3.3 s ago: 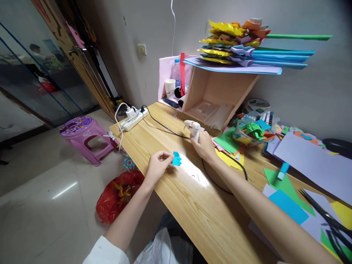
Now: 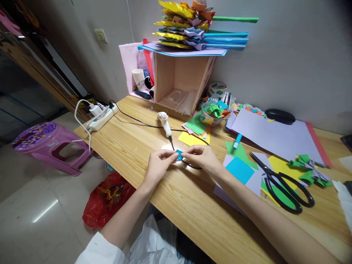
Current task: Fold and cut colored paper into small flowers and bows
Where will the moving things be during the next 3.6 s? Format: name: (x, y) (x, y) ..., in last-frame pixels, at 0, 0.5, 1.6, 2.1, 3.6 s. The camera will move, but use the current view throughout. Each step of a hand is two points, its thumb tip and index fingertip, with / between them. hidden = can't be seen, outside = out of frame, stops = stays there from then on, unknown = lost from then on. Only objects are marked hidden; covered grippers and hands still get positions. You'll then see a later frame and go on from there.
small folded blue paper piece: (179, 155) (180, 156) (181, 157) (174, 157) (191, 151)
left hand: (181, 154)/(179, 153) (184, 158)/(179, 154) (184, 159)/(176, 153) (176, 158)/(169, 153) (193, 152)/(189, 145)
right hand: (182, 154)/(182, 157) (182, 154)/(181, 155) (184, 151)/(183, 152) (193, 141)/(194, 143) (257, 93)/(253, 95)

